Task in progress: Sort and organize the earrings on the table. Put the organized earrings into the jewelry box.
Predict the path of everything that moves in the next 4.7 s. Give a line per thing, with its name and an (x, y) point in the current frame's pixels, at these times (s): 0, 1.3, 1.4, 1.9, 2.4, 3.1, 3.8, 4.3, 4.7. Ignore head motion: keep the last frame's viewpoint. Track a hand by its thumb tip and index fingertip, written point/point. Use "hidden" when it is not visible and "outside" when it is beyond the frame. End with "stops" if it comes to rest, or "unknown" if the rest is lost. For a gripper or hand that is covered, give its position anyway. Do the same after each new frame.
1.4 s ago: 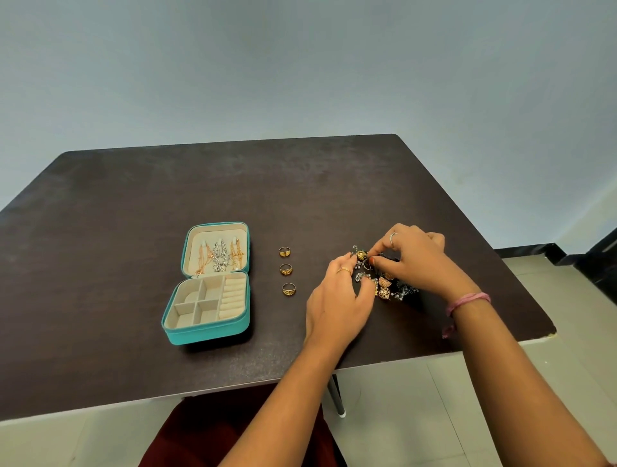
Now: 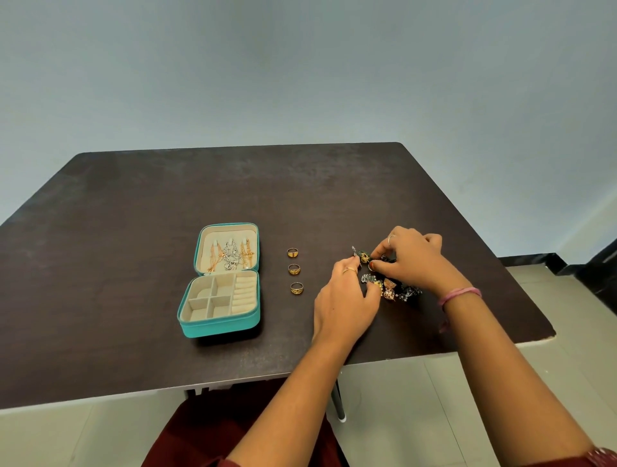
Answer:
gold ring: (372, 265) (315, 300) (309, 303) (304, 306) (301, 310) (301, 310) (301, 310) (300, 309) (259, 305)
left hand: (370, 276)/(358, 251) (319, 336)/(312, 342) (316, 335)/(310, 341) (315, 336)/(309, 344) (315, 338)/(309, 347) (246, 301)/(248, 281) (221, 314)/(192, 270) (231, 354)/(199, 273) (231, 354)/(201, 275)
right hand: (369, 257)/(367, 257) (316, 307)/(308, 285) (310, 311)/(302, 288) (307, 314)/(298, 293) (307, 314)/(299, 292) (317, 289)/(312, 283) (312, 293)/(310, 294) (302, 316)/(298, 309) (270, 302)/(257, 308)

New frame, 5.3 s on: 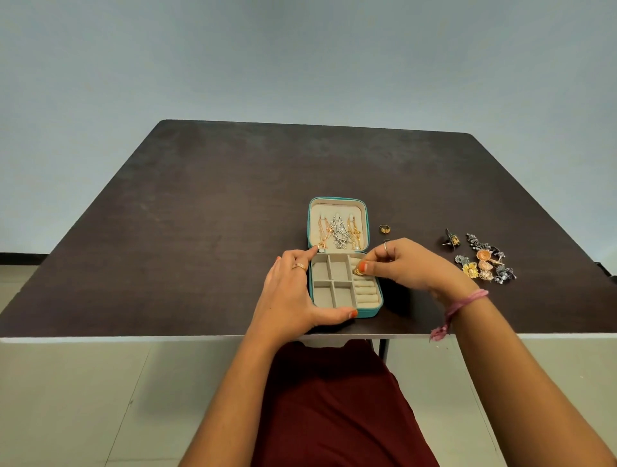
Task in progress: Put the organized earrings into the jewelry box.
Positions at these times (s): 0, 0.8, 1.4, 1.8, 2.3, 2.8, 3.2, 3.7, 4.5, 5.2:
gold ring: hidden (392, 260) (366, 281) (363, 277) stops
gold ring: (389, 244) (389, 244) (389, 244) (389, 244) (389, 244) (389, 244) (389, 244) (379, 263) (362, 287) (363, 284)
right hand: (357, 268)/(355, 272) (395, 262)/(388, 253) (365, 274)/(362, 284) (361, 268)/(362, 281) (354, 275)/(362, 277) (365, 273)/(357, 266) (397, 243)/(394, 233) (384, 265)/(374, 266) (362, 285)/(358, 285) (389, 228)/(385, 221)

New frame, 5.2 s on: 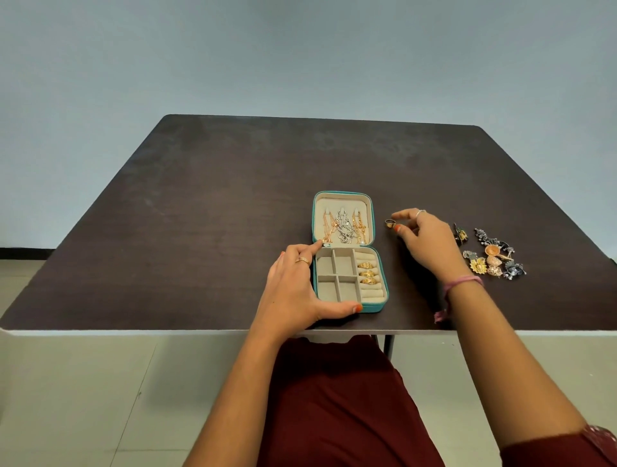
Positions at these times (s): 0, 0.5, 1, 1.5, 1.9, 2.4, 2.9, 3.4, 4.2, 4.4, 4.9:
teal jewelry box: (347, 251) (346, 251) (345, 251) (345, 252) (346, 251) (345, 250) (343, 250) (339, 248) (333, 249) stops
gold ring: (389, 223) (382, 258) (368, 286) (370, 289) (369, 288) (370, 279) stops
left hand: (361, 304)/(320, 232) (359, 304)/(318, 232) (359, 305)/(319, 233) (358, 305)/(318, 233) (359, 304)/(319, 233) (360, 303)/(318, 232) (362, 302)/(320, 232) (361, 293)/(315, 233) (437, 214)/(434, 190) (476, 241)/(476, 220) (480, 246)/(466, 243)
right hand: (394, 223)/(391, 216) (387, 261)/(381, 267) (370, 285)/(365, 292) (367, 284)/(365, 286) (368, 283)/(375, 285) (383, 280)/(378, 267) (388, 279)/(382, 265) (387, 269)/(381, 261) (498, 213)/(490, 211) (520, 219)/(510, 214) (538, 243)/(529, 235)

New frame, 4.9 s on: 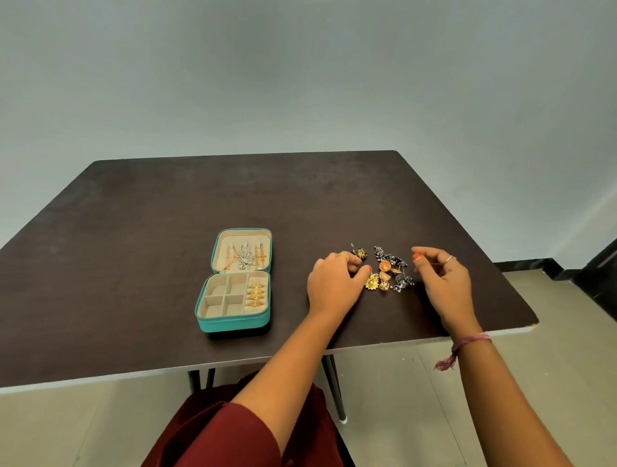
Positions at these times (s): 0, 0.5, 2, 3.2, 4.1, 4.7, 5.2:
silver drop earring: (366, 270) (353, 260) (332, 247) (340, 247) (355, 260) (358, 251) (344, 238)
silver drop earring: (355, 251) hidden (346, 238) (346, 249) (362, 259) (377, 257) (365, 253)
left hand: (368, 262)/(361, 260) (349, 245)/(352, 249) (326, 238)/(330, 236) (336, 244)/(342, 238) (351, 246)/(363, 248) (354, 256)/(359, 241) (344, 236)/(345, 230)
right hand: (419, 255)/(412, 248) (414, 259)/(407, 251) (348, 238)/(345, 235) (349, 246)/(347, 238) (369, 253)/(363, 254) (376, 256)/(378, 235) (369, 247)/(363, 240)

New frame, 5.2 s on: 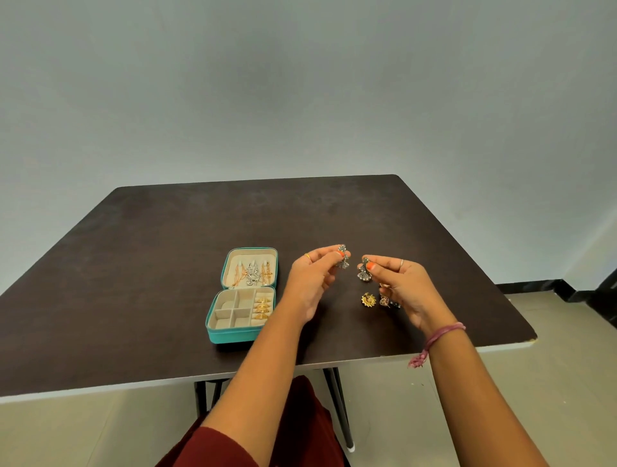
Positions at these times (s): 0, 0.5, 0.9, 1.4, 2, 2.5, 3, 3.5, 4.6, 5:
silver drop earring: (344, 256) (303, 269) (296, 281) (296, 285) (296, 285) (296, 285) (296, 285) (296, 285) hidden hidden
silver drop earring: (364, 271) (324, 273) (308, 282) (309, 283) (310, 281) (310, 281) (310, 281) (310, 281) hidden hidden
green and gold bell earring: (368, 299) (368, 299) (368, 299) (368, 299) (368, 299) (368, 299) (369, 297) (371, 297) (359, 276) (340, 273)
green and gold bell earring: (367, 276) (367, 276) (367, 276) (367, 276) (367, 276) (367, 276) (367, 276) (371, 264) (368, 253) (352, 260)
left hand: (344, 255)/(345, 249) (298, 268)/(304, 265) (296, 271)/(300, 273) (296, 266)/(293, 266) (306, 244)/(317, 247) (369, 298)/(367, 282) (376, 302)/(376, 284) (368, 295)/(370, 288) (348, 271)/(351, 266) (330, 274)/(331, 260)
right hand: (368, 265)/(363, 258) (325, 271)/(322, 265) (309, 277)/(308, 273) (311, 278)/(310, 273) (376, 259)/(370, 253) (383, 265)/(373, 262) (371, 269)/(354, 275) (372, 264)/(368, 262) (372, 253)/(364, 242) (358, 258)/(348, 247)

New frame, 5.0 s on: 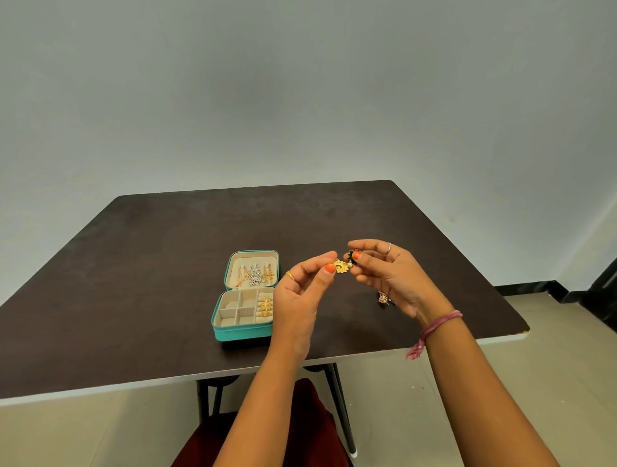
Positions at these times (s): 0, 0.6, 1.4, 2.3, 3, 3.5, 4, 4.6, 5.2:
green and gold bell earring: (340, 267) (324, 270) (316, 279) (319, 289) (337, 282) (341, 281) (338, 279) stops
green and gold bell earring: (351, 257) (342, 260) (335, 272) (338, 272) (346, 283) stops
left hand: (331, 269)/(331, 256) (315, 273)/(316, 266) (311, 277)/(311, 262) (318, 282)/(318, 270) (338, 281)/(340, 274) (342, 289)/(334, 277) (331, 274)/(331, 270) (365, 271)/(369, 270) (391, 297)/(389, 286)
right hand: (356, 255)/(347, 245) (345, 258)/(334, 248) (335, 270)/(327, 253) (343, 267)/(333, 257) (350, 280)/(342, 274) (345, 276)/(340, 277) (344, 276)/(338, 270) (407, 265)/(400, 259) (398, 275)/(396, 275)

